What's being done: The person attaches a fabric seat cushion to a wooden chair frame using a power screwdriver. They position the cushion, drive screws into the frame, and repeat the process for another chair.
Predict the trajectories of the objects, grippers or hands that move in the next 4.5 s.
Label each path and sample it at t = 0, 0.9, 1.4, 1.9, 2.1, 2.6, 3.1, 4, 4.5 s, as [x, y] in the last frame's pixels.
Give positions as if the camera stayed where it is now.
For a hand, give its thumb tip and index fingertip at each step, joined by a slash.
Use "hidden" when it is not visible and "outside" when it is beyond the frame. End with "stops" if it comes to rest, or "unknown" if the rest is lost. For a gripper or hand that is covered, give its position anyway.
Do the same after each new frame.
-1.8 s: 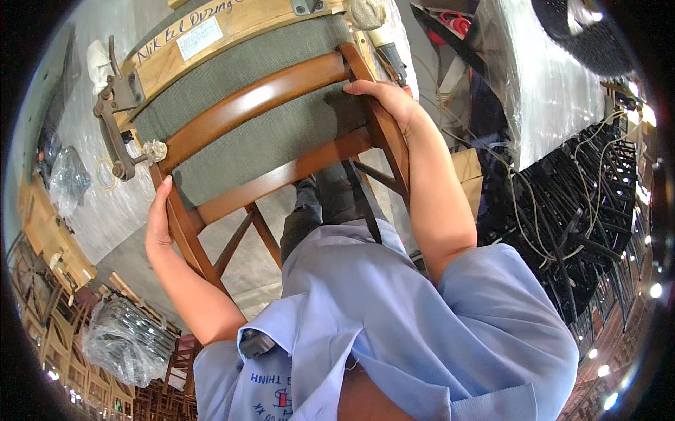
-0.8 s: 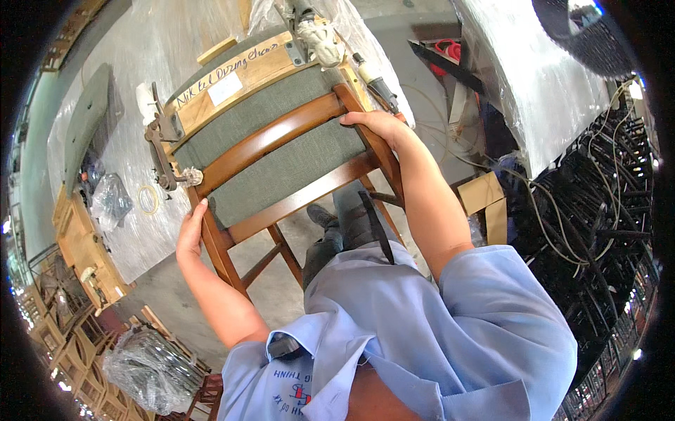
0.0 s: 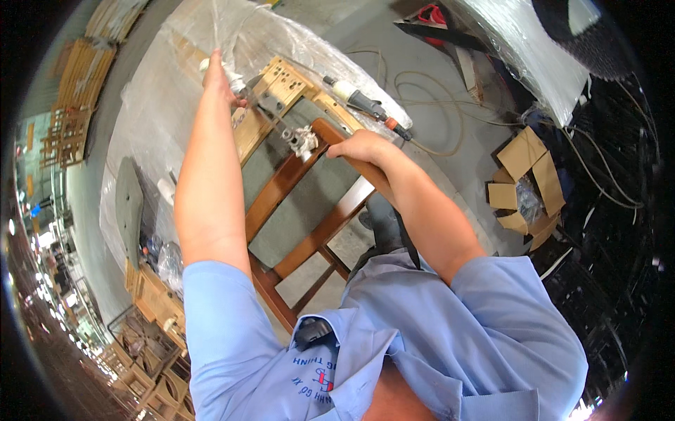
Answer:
power screwdriver with long bit: [359, 101] [359, 101] [359, 101] [359, 90] [363, 88] [430, 111] [384, 274] [387, 249] [384, 264]
toggle clamp with white-wrapped handle: [169, 194] [184, 193] [191, 211] stops
handful of small black screws: hidden hidden [227, 239] [229, 248] [232, 248] [227, 259] [229, 245] [283, 186] [271, 189]
left hand: [217, 50]/[217, 63] [158, 180]/[161, 177] [231, 236]/[228, 244] [232, 243]/[232, 244] [235, 244]/[233, 248] [222, 259]/[220, 255] [223, 245]/[220, 242] [279, 185]/[283, 186] [271, 186]/[273, 184]
right hand: [330, 156]/[348, 149] [344, 144]/[362, 140] [348, 139]/[362, 136] [362, 100]/[369, 81] [363, 100]/[371, 86] [437, 98]/[419, 113] [393, 280]/[379, 260] [389, 262]/[382, 241] [386, 272]/[381, 253]

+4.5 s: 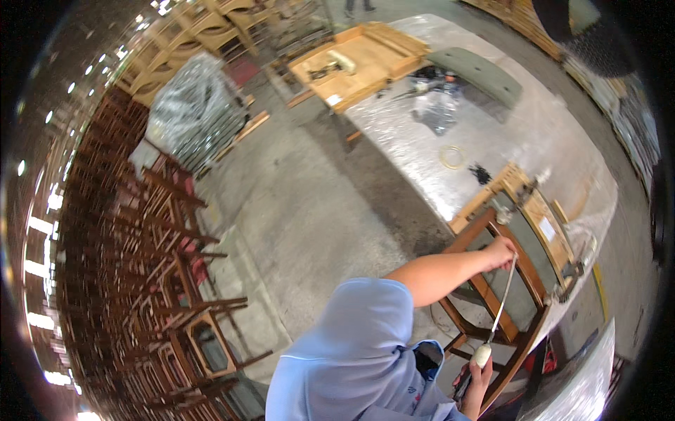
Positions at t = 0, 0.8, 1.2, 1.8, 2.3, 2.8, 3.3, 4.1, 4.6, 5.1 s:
power screwdriver with long bit: [480, 358] [435, 386] [422, 382] [440, 373] [440, 380] [456, 374] [455, 374] [456, 372] [456, 371] [427, 383]
handful of small black screws: [513, 254] [507, 296] [483, 292] [494, 290] [492, 300] [494, 303] [494, 305] [492, 300] [494, 303] [501, 284]
left hand: [516, 256]/[515, 256] [513, 297]/[506, 299] [487, 297]/[477, 295] [504, 285]/[491, 291] [499, 298]/[489, 300] [499, 301]/[492, 302] [498, 302]/[495, 303] [494, 300]/[494, 300] [499, 300]/[493, 304] [510, 277]/[505, 282]
right hand: [476, 361]/[480, 352] [423, 389]/[433, 382] [411, 388]/[422, 376] [429, 384]/[437, 366] [443, 381]/[435, 371] [453, 381]/[450, 367] [452, 380]/[449, 366] [459, 372]/[453, 363] [458, 371]/[451, 362] [420, 388]/[428, 377]

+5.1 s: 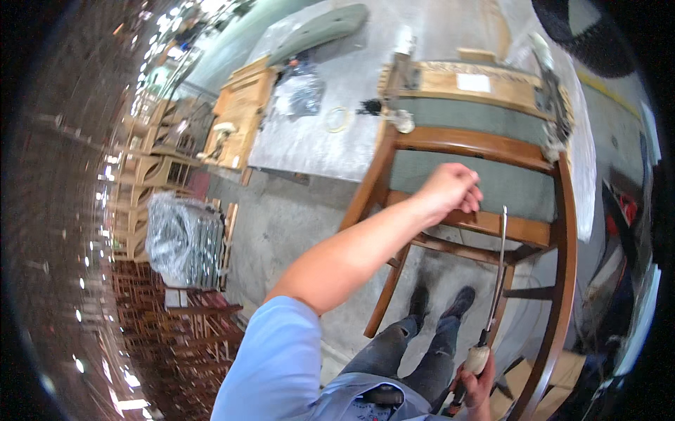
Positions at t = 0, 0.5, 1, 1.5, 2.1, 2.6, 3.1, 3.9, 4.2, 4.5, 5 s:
power screwdriver with long bit: [476, 360] [461, 334] [462, 331] [450, 335] [450, 337] [447, 320] [449, 310] [455, 314] [452, 312] [452, 304] [451, 301]
handful of small black screws: [470, 189] [475, 170] [477, 178] [468, 175] [467, 178] [453, 184] [455, 189] [459, 200] [462, 200] [458, 195] [454, 186]
left hand: [474, 172]/[476, 182] [472, 155]/[477, 162] [483, 166]/[486, 172] [470, 164]/[477, 175] [471, 166]/[477, 177] [466, 176]/[465, 180] [469, 182]/[468, 184] [472, 194]/[467, 194] [473, 193]/[468, 197] [469, 186]/[464, 191] [466, 177]/[461, 184]
right hand: [465, 372]/[476, 350] [451, 343]/[460, 323] [453, 343]/[455, 323] [447, 353]/[439, 328] [455, 353]/[433, 334] [439, 335]/[437, 313] [435, 324]/[441, 302] [445, 326]/[446, 311] [441, 324]/[443, 306] [440, 316]/[443, 300] [438, 313]/[442, 297]

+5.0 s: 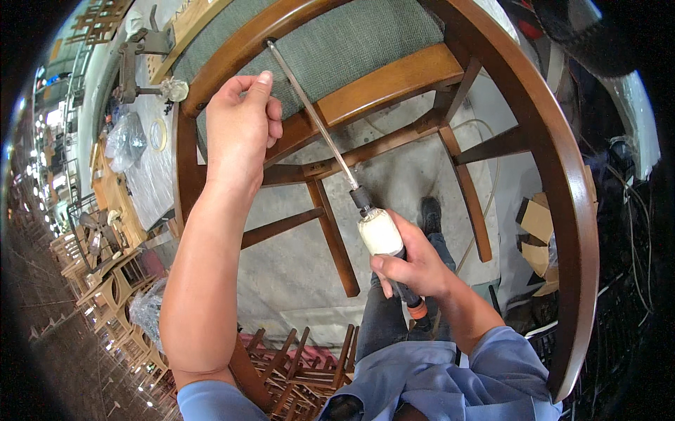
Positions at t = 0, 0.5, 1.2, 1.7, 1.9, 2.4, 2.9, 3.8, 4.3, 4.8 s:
power screwdriver with long bit: [381, 234] [385, 269] [396, 267] [334, 264] [331, 268] [334, 260] [332, 258] [328, 252] [395, 281] [403, 339]
handful of small black screws: [266, 99] [232, 72] [254, 57] hidden hidden hidden hidden hidden hidden hidden
left hand: [270, 76]/[275, 89] [221, 61]/[240, 62] [248, 56]/[268, 57] [404, 257]/[406, 251] [391, 267]/[387, 248] [396, 271]/[396, 253] [405, 280]/[408, 263] [400, 264]/[407, 241] [381, 181]/[388, 150] [240, 277]/[245, 279]
right hand: [373, 261]/[366, 235] [379, 296]/[371, 265] [410, 291]/[365, 274] [333, 294]/[328, 268] [318, 293]/[317, 265] [319, 283]/[314, 256] [312, 278]/[314, 255] [311, 274]/[311, 252] [377, 314]/[375, 288] [394, 361]/[397, 347]

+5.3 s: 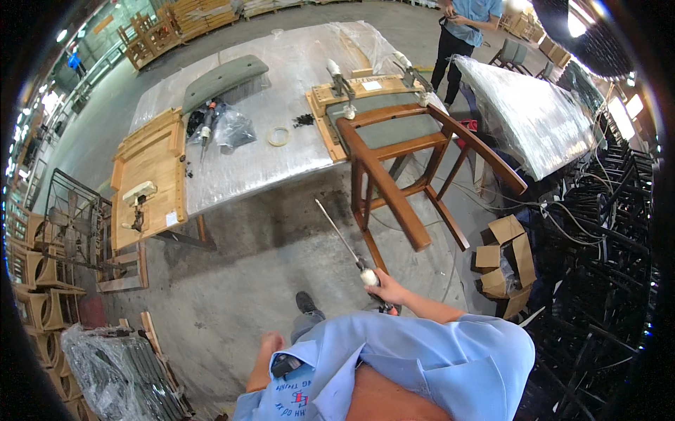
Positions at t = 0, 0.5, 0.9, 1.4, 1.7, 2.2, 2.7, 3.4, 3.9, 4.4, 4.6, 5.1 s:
power screwdriver with long bit: [370, 279] [305, 168] [292, 137] stops
toggle clamp with white-wrapped handle: [340, 82] [340, 82] [340, 82] [340, 82] [340, 82] [340, 82] [340, 82] [340, 82] [340, 82] [340, 82] [340, 82] [353, 86]
left hand: [273, 332]/[275, 333] [225, 260]/[227, 261] [232, 237]/[233, 239] [268, 122]/[269, 123] [263, 123]/[265, 125] [263, 106]/[264, 108] [248, 116]/[250, 119] [271, 31]/[289, 28] [255, 30]/[276, 32] [298, 52]/[311, 53] [284, 76]/[289, 79] [239, 90]/[246, 97]
right hand: [365, 288]/[368, 276] [295, 173]/[310, 167] [282, 118]/[288, 117] [395, 54]/[401, 61] [405, 49]/[404, 57] [413, 51]/[411, 56] [421, 46]/[421, 52] outside [260, 6]/[255, 5] [288, 32]/[287, 37] [318, 59]/[324, 61] [333, 70]/[338, 74]

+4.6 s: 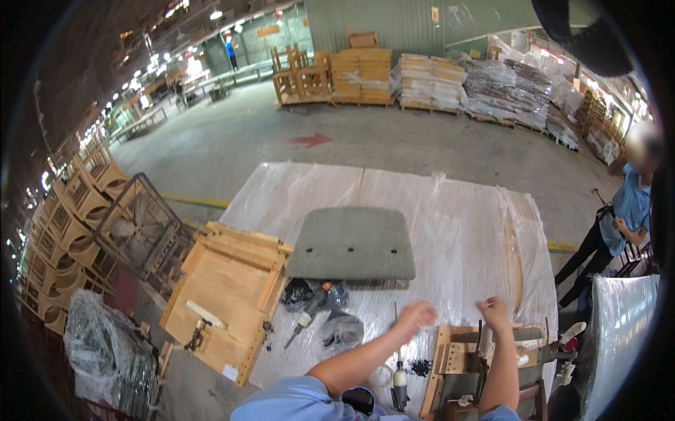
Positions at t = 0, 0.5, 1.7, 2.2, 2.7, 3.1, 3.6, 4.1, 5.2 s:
green fabric cushion with three clips: [351, 244] [354, 245] [338, 249] [284, 282] [172, 333] [150, 317] [153, 333] [161, 296] [203, 294]
left hand: [430, 304]/[434, 306] [370, 274]/[375, 283] [312, 316]/[312, 296] [237, 393]/[244, 360] [151, 406]/[156, 380] [138, 390]/[140, 371] [119, 364]/[128, 354] [111, 297]/[120, 290] [177, 276]/[186, 276]
right hand: [478, 301]/[484, 302] [486, 308]/[487, 320] [474, 321]/[477, 314] [403, 408]/[391, 366] outside/[246, 417] [212, 408]/[215, 382] [202, 361]/[201, 352] [201, 331]/[204, 324] [193, 314]/[209, 318]

